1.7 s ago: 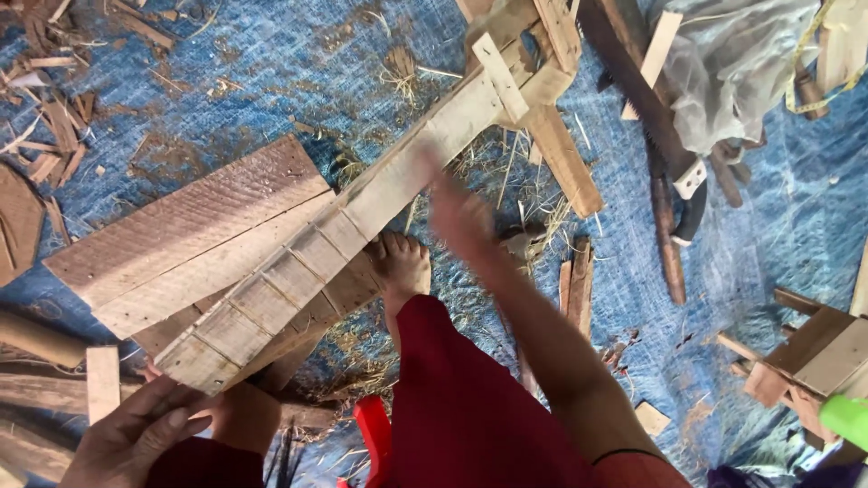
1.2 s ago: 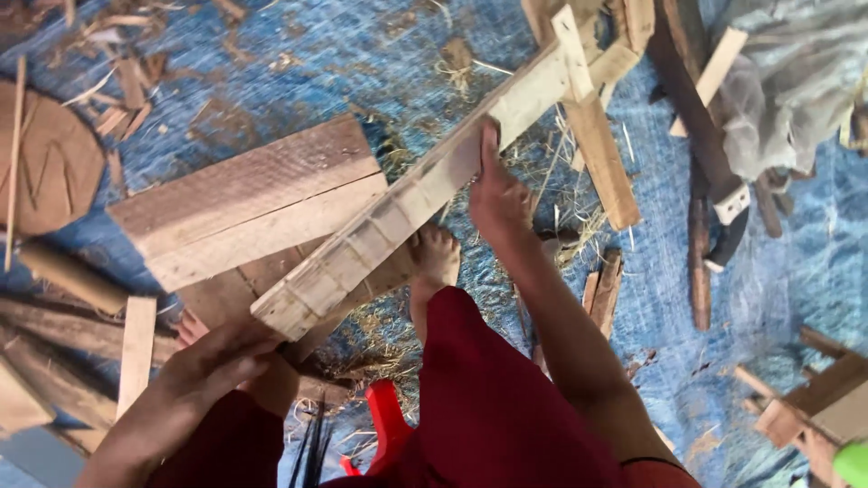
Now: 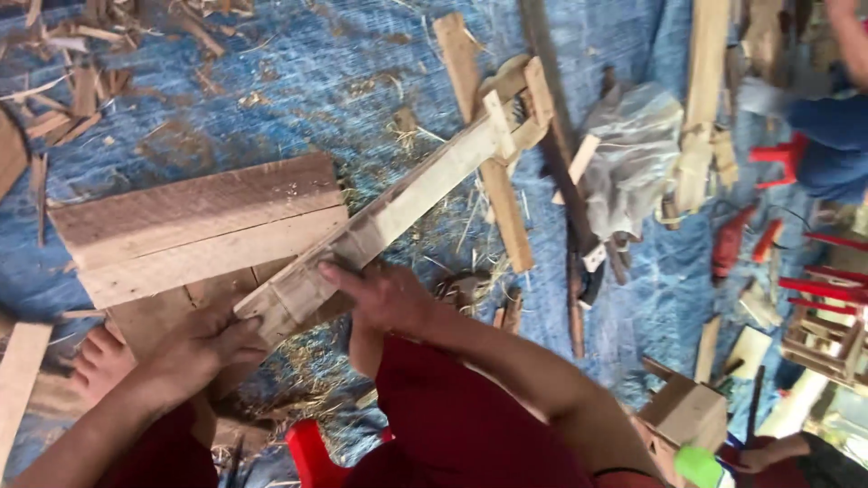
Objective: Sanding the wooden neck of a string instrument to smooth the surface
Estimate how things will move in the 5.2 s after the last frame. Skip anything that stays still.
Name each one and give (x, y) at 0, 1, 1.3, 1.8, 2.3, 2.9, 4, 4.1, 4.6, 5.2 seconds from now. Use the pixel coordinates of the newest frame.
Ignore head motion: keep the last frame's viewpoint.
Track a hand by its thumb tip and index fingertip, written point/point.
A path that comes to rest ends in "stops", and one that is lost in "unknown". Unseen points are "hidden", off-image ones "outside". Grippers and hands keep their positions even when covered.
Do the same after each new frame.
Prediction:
wooden string instrument with fretted neck: (396, 210) (402, 202) (398, 216) (394, 208) (381, 215) (379, 220) (381, 219) (384, 216) (376, 218) (364, 217)
small piece of sandpaper: (325, 264) (354, 211) (290, 286) (341, 242) (419, 151) (457, 154) (304, 258) (313, 241) (258, 262) (369, 191)
left hand: (260, 325)/(270, 295) (245, 328)/(256, 300) (249, 329)/(264, 302) (274, 323)/(265, 278) (235, 337)/(230, 288) (221, 345)/(214, 298) (222, 336)/(214, 296) (224, 335)/(216, 293) (228, 334)/(218, 288) (223, 322)/(221, 293)
right hand: (368, 280)/(333, 258) (340, 273)/(303, 241) (325, 305)/(293, 276) (365, 271)/(337, 246) (424, 173)/(406, 158) (467, 166)/(455, 135) (338, 331)/(305, 257) (351, 303)/(306, 250) (301, 264)/(255, 270) (357, 228)/(346, 199)

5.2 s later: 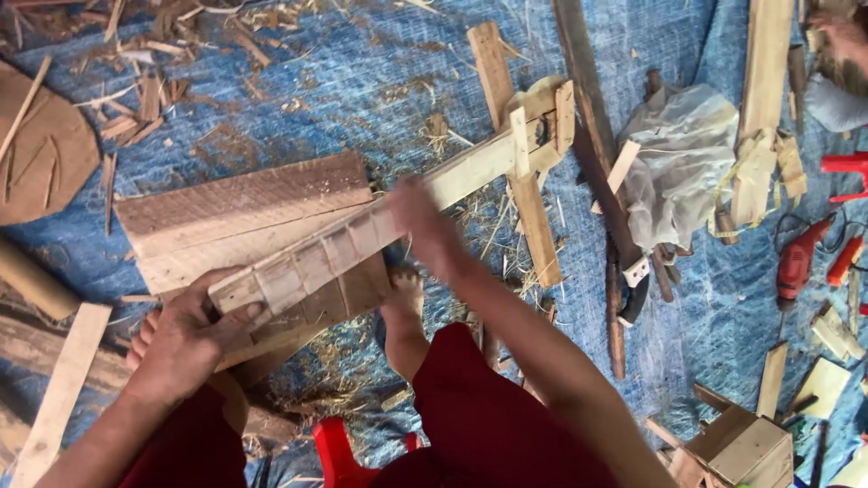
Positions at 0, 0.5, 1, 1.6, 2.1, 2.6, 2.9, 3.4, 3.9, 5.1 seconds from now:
wooden string instrument with fretted neck: (396, 214) (402, 208) (399, 208) (405, 215) (429, 207) (403, 188) (410, 195) (406, 189) (405, 187) (419, 187)
small piece of sandpaper: (403, 190) (477, 154) (501, 148) (510, 168) (537, 174) (410, 171) (440, 150) (471, 110) (504, 99) (385, 194)
left hand: (259, 308)/(260, 281) (249, 304)/(250, 285) (248, 304)/(248, 279) (207, 329)/(290, 277) (250, 333)/(298, 277) (258, 331)/(254, 288) (258, 331)/(253, 285) (259, 326)/(247, 290) (258, 326)/(247, 291) (263, 329)/(259, 283)
right hand: (390, 226)/(380, 197) (480, 194)/(468, 149) (496, 178)/(475, 156) (501, 202)/(541, 156) (536, 203)/(541, 190) (419, 189)/(408, 177) (465, 158)/(431, 147) (492, 156)/(476, 99) (511, 147)/(500, 100) (407, 228)/(380, 204)

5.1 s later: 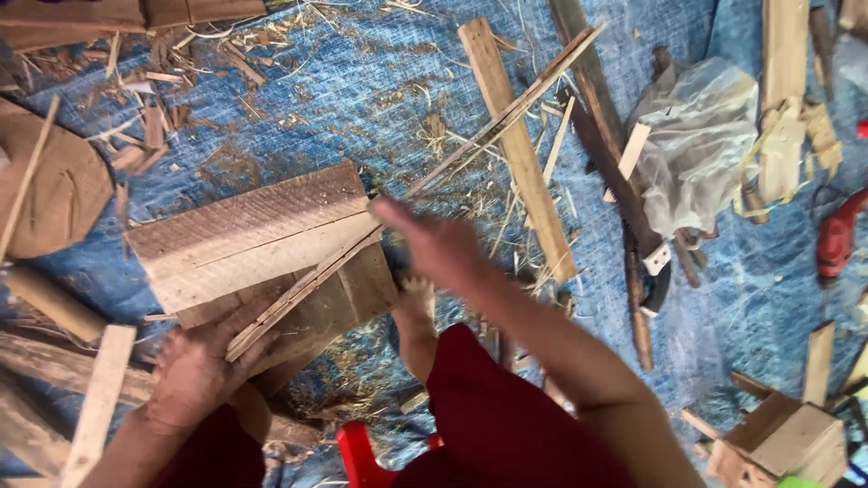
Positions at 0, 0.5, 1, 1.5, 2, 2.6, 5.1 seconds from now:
wooden string instrument with fretted neck: (414, 194) (420, 196) (405, 196) (376, 193) (362, 200) (367, 205) (388, 194)
small piece of sandpaper: (376, 205) (392, 195) (352, 217) (363, 203) (251, 325) (350, 207) (359, 309)
left hand: (270, 345)/(263, 300) (281, 340)/(280, 296) (281, 336)/(281, 302) (270, 335)/(239, 310) (174, 304)/(263, 292) (250, 333)/(261, 319) unknown
right hand: (402, 236)/(370, 215) (402, 237)/(375, 199) (364, 248)/(339, 227) (379, 242)/(351, 204) (293, 348)/(263, 314) (362, 250)/(347, 212) (372, 321)/(356, 316)

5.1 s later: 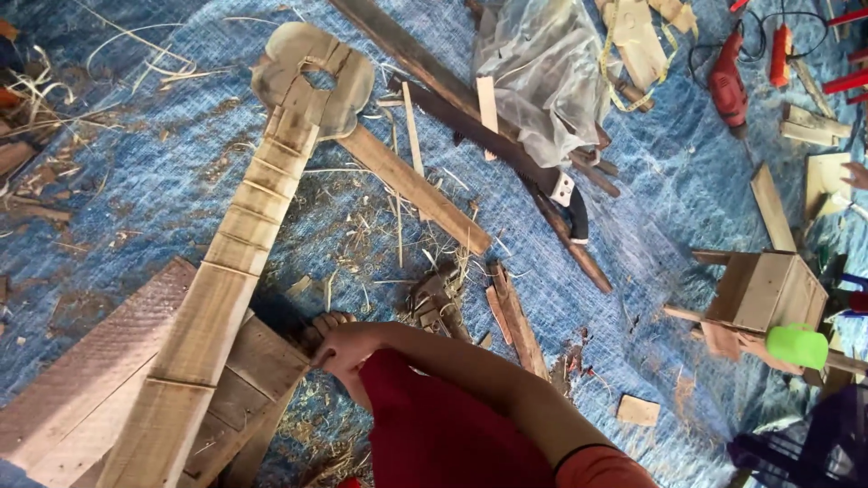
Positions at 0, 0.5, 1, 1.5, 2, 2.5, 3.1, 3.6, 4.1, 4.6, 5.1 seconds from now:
wooden string instrument with fretted neck: (231, 264) (231, 264) (231, 264) (224, 263) (210, 252) (198, 254) (200, 269) (200, 267) (207, 266) (209, 271) (217, 269)
small piece of sandpaper: (312, 362) (269, 251) (231, 319) (188, 326) (189, 330) (201, 313) (277, 117) (291, 92) (262, 200) (219, 337) (236, 313)
right hand: (328, 367)/(312, 369) (305, 279)/(268, 260) (264, 339)/(213, 335) (238, 333)/(170, 338) (234, 350)/(195, 343) (229, 329)/(190, 312) (296, 161)/(282, 120) (306, 144)/(304, 115) (280, 234)/(267, 196) (271, 326)/(222, 317) (261, 318)/(217, 313)

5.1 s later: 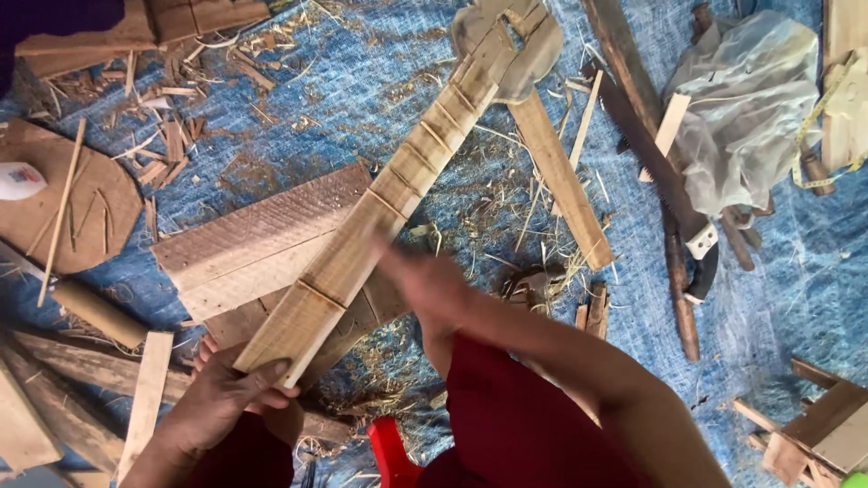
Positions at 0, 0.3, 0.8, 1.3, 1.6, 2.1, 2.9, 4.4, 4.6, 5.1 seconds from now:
wooden string instrument with fretted neck: (391, 198) (392, 200) (390, 195) (384, 193) (383, 194) (428, 196) (431, 202) (411, 222) stops
small piece of sandpaper: (378, 241) (351, 199) (285, 309) (345, 225) (385, 203) (373, 223) (336, 274) (490, 146) (437, 197) (430, 218)
left hand: (282, 367)/(285, 351) (285, 370)/(288, 352) (283, 364)/(295, 343) (287, 352)/(300, 354) (288, 359)/(295, 342) (266, 373)/(277, 311) (250, 390)/(278, 317) (238, 356)/(226, 314) (241, 357)/(231, 316) (244, 357)/(240, 316)
right hand: (391, 254)/(368, 236) (382, 247)/(347, 202) (362, 337)/(283, 306) (384, 265)/(343, 217) (410, 250)/(382, 202) (398, 274)/(356, 234) (361, 287)/(380, 307) (501, 195)/(489, 140) (457, 235)/(439, 189) (454, 242)/(441, 206)

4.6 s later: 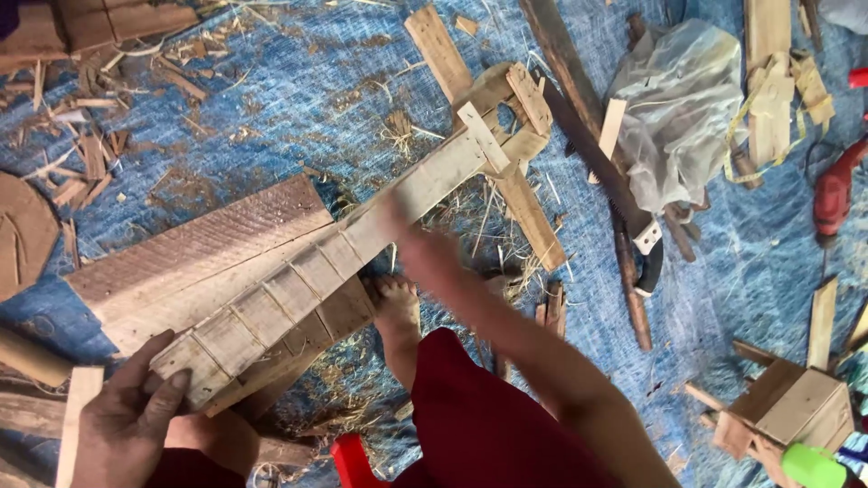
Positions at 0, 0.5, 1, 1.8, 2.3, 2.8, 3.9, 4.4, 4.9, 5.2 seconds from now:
small piece of sandpaper: (391, 201) (385, 222) (300, 271) (177, 375) (312, 281) (289, 288) (347, 257) (421, 190) (464, 147) (431, 151)
left hand: (181, 381)/(169, 337) (185, 381)/(179, 337) (186, 384)/(179, 340) (203, 391)/(203, 340) (207, 388)/(198, 334) (204, 385)/(198, 334) (217, 382)/(214, 330) (214, 383)/(221, 379) (213, 386)/(216, 382) (216, 384)/(217, 387)
right hand: (414, 239)/(391, 193) (411, 245)/(394, 210) (354, 302)/(308, 262) (258, 385)/(182, 369) (317, 276)/(366, 325) (289, 291)/(303, 306) (380, 275)/(348, 248) (439, 232)/(422, 189) (462, 194)/(456, 177) (450, 199)/(428, 153)

